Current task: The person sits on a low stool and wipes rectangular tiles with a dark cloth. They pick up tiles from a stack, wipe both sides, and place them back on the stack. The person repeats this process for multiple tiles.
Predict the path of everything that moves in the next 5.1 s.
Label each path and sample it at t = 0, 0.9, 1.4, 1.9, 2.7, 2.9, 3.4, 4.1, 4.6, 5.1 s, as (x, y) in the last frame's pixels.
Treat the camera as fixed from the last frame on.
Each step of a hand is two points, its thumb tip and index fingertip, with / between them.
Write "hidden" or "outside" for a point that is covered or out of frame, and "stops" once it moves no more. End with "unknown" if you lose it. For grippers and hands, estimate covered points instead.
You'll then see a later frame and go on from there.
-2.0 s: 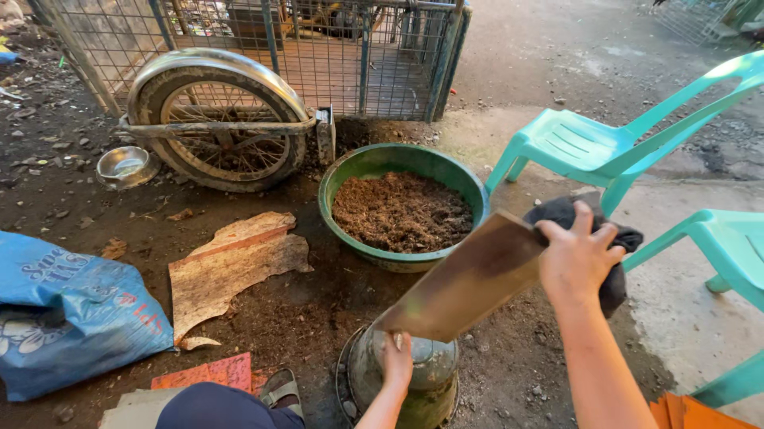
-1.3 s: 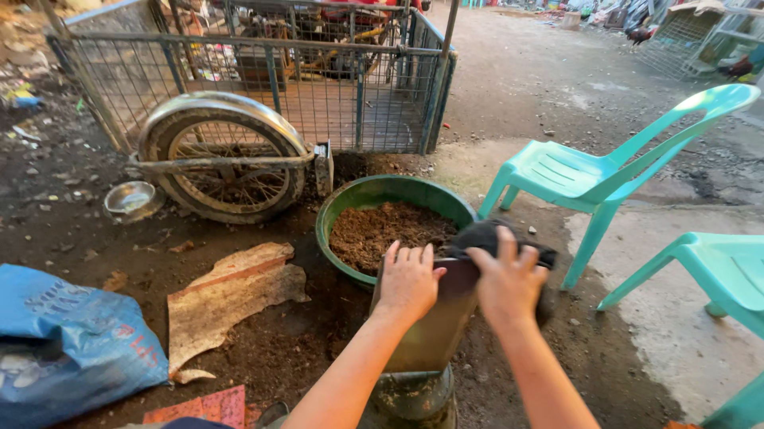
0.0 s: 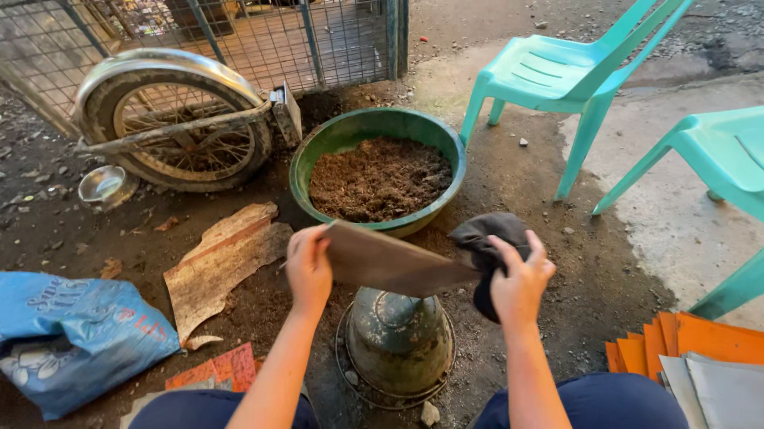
dark cloth: (492, 253) (459, 313) (507, 298) (494, 287) (523, 284) (445, 255) (443, 258) (497, 274) (518, 289) (468, 272)
gray rectangular tile: (396, 262) (350, 293) (381, 275) (382, 309) (381, 319) (391, 326) (394, 327) (396, 329) (364, 313) (370, 308)
left hand: (325, 236)/(327, 225) (272, 296)/(269, 287) (337, 314)/(342, 308) (350, 361)/(331, 334) (344, 353)/(342, 352) (351, 358)/(348, 357) (351, 354)/(346, 353) (360, 368)/(345, 372) (354, 329)/(328, 320) (308, 328)/(309, 331)
right hand: (499, 273)/(489, 243) (464, 315)/(450, 289) (524, 294)/(526, 261) (505, 291)/(502, 257) (501, 275)/(502, 269) (447, 276)/(436, 267) (434, 264)/(431, 256) (492, 270)/(489, 261) (530, 285)/(516, 259) (483, 281)/(465, 254)

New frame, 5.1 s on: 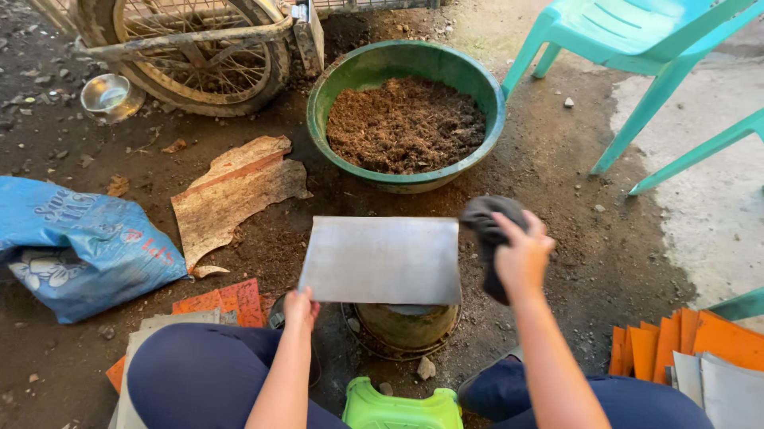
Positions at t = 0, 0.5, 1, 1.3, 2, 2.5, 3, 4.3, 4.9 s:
dark cloth: (493, 238) (370, 271) (542, 249) (373, 246) (472, 225) (377, 281) (539, 283) (534, 268) (350, 280)
gray rectangular tile: (382, 261) (420, 260) (393, 276) (390, 275) (397, 273) (407, 266) stops
left hand: (317, 273)/(318, 275) (372, 310)/(369, 306) (332, 287)/(323, 280) (316, 275)/(312, 281) (329, 268)/(335, 269) (332, 279)/(338, 282) (316, 255)/(318, 265) (395, 203)/(377, 175) (342, 301)/(344, 297)
right hand: (507, 251)/(493, 220) (370, 300)/(350, 280) (532, 249)/(531, 230) (389, 268)/(371, 256) (483, 236)/(472, 213) (390, 307)/(370, 295) (554, 274)/(553, 245) (540, 272)/(536, 247) (347, 302)/(329, 289)

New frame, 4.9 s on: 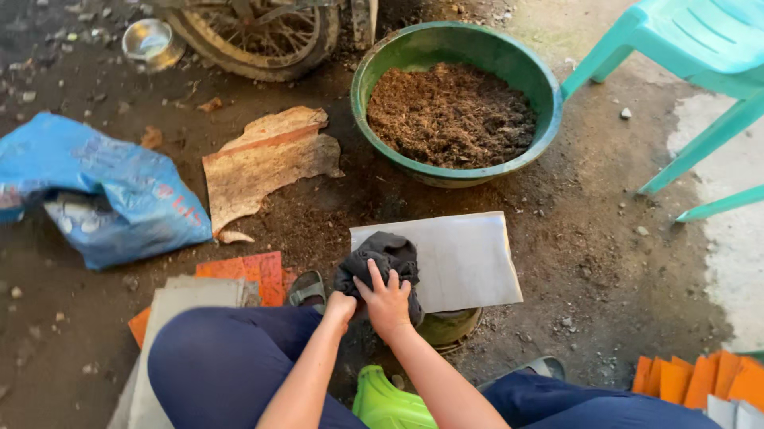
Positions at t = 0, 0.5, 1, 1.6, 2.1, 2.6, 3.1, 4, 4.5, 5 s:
dark cloth: (380, 268) (588, 280) (494, 171) (565, 292) (489, 319) (504, 262) (501, 248) (441, 246) (442, 252) (551, 263)
gray rectangular tile: (436, 262) (433, 262) (449, 236) (443, 239) (616, 265) outside outside stops
gray rectangular tile: (173, 310) (173, 310) (173, 310) hidden hidden hidden hidden (189, 356) (167, 363) (125, 213)
left hand: (368, 287)/(369, 283) (371, 263)/(362, 258) (378, 222)/(379, 211) (368, 229)/(367, 218) (500, 203)/(493, 186) outside (472, 161)/(480, 122) (163, 424)/outside (104, 425)/(109, 421) (16, 297)/(9, 291)
right hand: (373, 289)/(358, 274) (577, 266)/(576, 257) (501, 208)/(483, 175) (590, 286)/(589, 257) (532, 278)/(553, 295) (511, 281)/(517, 264) (504, 264)/(511, 235) (455, 273)/(439, 257) (455, 267)/(441, 250) (565, 259)/(577, 237)

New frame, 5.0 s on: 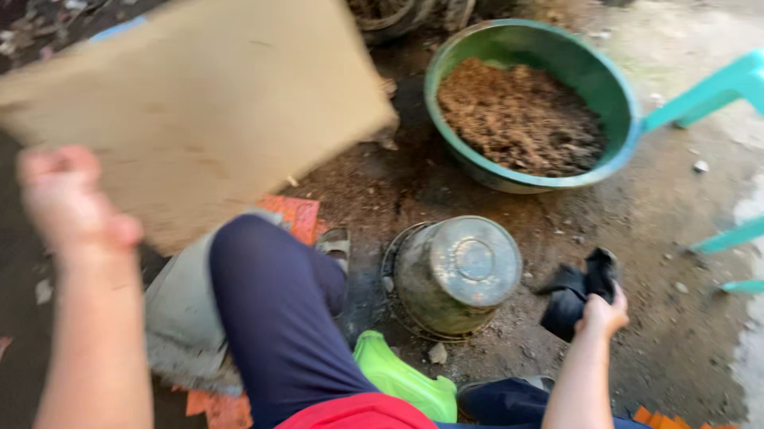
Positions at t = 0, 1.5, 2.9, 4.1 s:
dark cloth: (579, 292) (508, 223) (612, 315) (435, 244)
gray rectangular tile: (203, 113) (461, 264) (475, 255) (476, 266)
left hand: (87, 166)/(82, 158) (398, 227)/(386, 220) (447, 222)/(438, 210) (412, 238)/(405, 243)
right hand: (595, 292)/(614, 273) (494, 251)/(486, 234) (631, 325)/(653, 295) (420, 259)/(413, 241)

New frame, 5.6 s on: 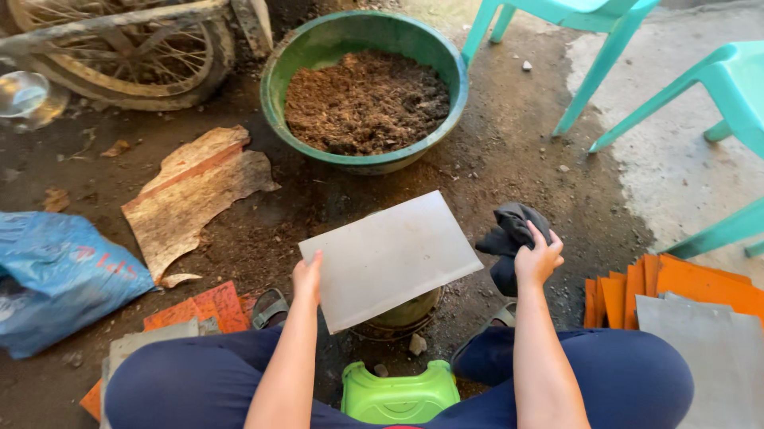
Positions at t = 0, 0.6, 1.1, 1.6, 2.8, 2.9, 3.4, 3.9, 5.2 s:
dark cloth: (511, 242) (370, 148) (520, 177) (456, 230) (508, 105) (479, 106) (487, 93) (446, 169) (463, 203)
gray rectangular tile: (390, 260) (370, 210) (382, 213) (362, 214) (421, 181) (410, 185) (417, 180) (409, 166) (332, 225)
left hand: (318, 241)/(322, 248) (303, 208)/(303, 204) (302, 216)/(302, 214) (286, 224)/(286, 219) (395, 245)/(390, 242) (396, 258)/(395, 253) (432, 130)/(412, 77) (407, 128)/(391, 125) (254, 231)/(250, 233)
right hand: (527, 242)/(530, 211) (403, 177)/(381, 154) (529, 175)/(518, 151) (475, 213)/(465, 186) (498, 122)/(470, 109) (468, 129)/(444, 112) (467, 111)/(450, 96) (469, 159)/(477, 117) (476, 207)/(482, 180)

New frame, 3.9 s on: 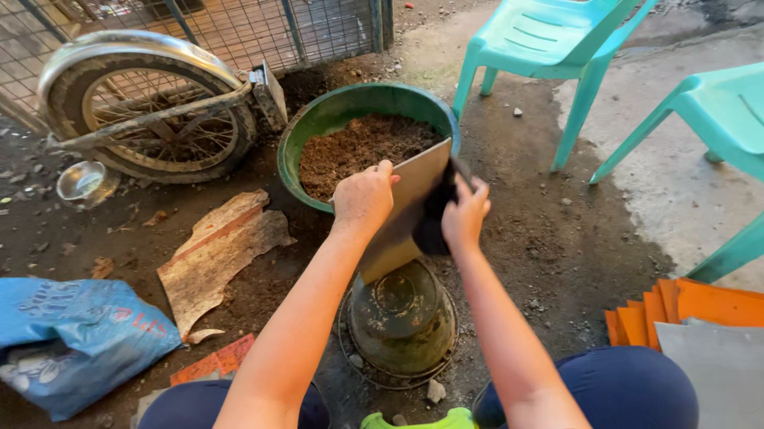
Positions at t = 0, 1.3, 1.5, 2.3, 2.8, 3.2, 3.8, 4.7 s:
dark cloth: (439, 212) (463, 242) (430, 298) (519, 288) (380, 270) (383, 288) (395, 251) (527, 298)
gray rectangular tile: (403, 212) (341, 272) (329, 272) (391, 294) (386, 297) (391, 309) (374, 308) (388, 310)
left hand: (397, 179)/(384, 178) (271, 283)/(268, 285) (261, 286)/(264, 289) (347, 351)/(362, 332) (376, 342)/(372, 339) (352, 349)/(351, 350) (311, 317)/(307, 324) (294, 272)/(257, 267)
right hand: (459, 201)/(460, 164) (476, 246)/(478, 219) (436, 284)/(429, 264) (534, 277)/(537, 249) (410, 289)/(389, 271) (398, 311)/(382, 301) (400, 274)/(389, 267) (539, 289)/(528, 269)

